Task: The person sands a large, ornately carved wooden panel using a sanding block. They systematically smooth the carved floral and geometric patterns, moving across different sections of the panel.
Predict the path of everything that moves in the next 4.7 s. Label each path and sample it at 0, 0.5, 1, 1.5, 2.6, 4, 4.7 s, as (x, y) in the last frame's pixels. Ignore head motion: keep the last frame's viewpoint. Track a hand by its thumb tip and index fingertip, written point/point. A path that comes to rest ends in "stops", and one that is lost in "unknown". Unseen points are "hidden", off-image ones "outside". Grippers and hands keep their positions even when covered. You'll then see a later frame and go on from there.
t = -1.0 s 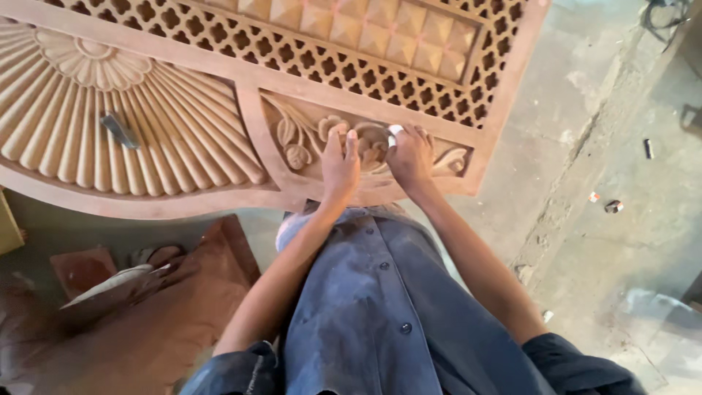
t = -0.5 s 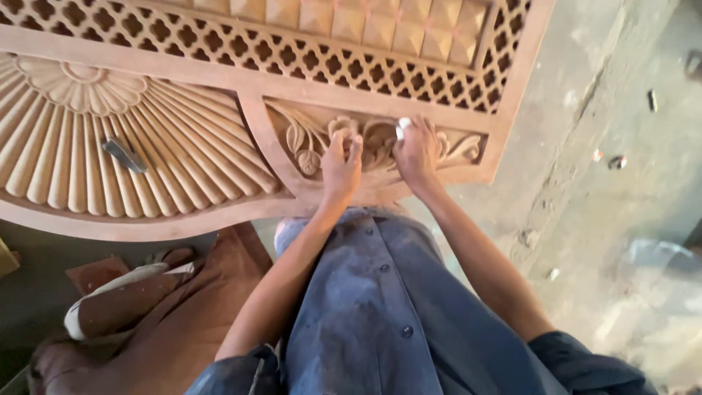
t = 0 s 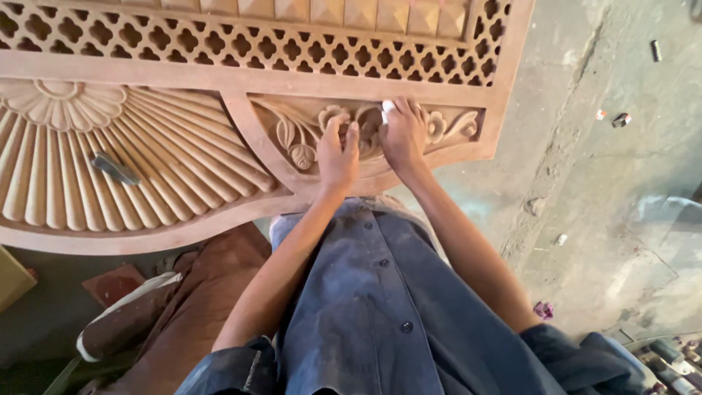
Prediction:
small grey sanding block: (371, 121) (355, 125) (383, 116) (379, 112) (388, 148) (371, 116) (382, 107)
left hand: (355, 126)/(346, 118) (344, 132)/(340, 123) (362, 132)/(371, 113) (361, 132)/(365, 117) (370, 172)/(377, 140) (371, 129)/(360, 116) (375, 126)/(377, 103)
right hand: (390, 128)/(385, 113) (371, 129)/(363, 116) (407, 133)/(393, 112) (400, 131)/(390, 112) (411, 160)/(395, 140) (387, 130)/(378, 108) (396, 124)/(390, 98)

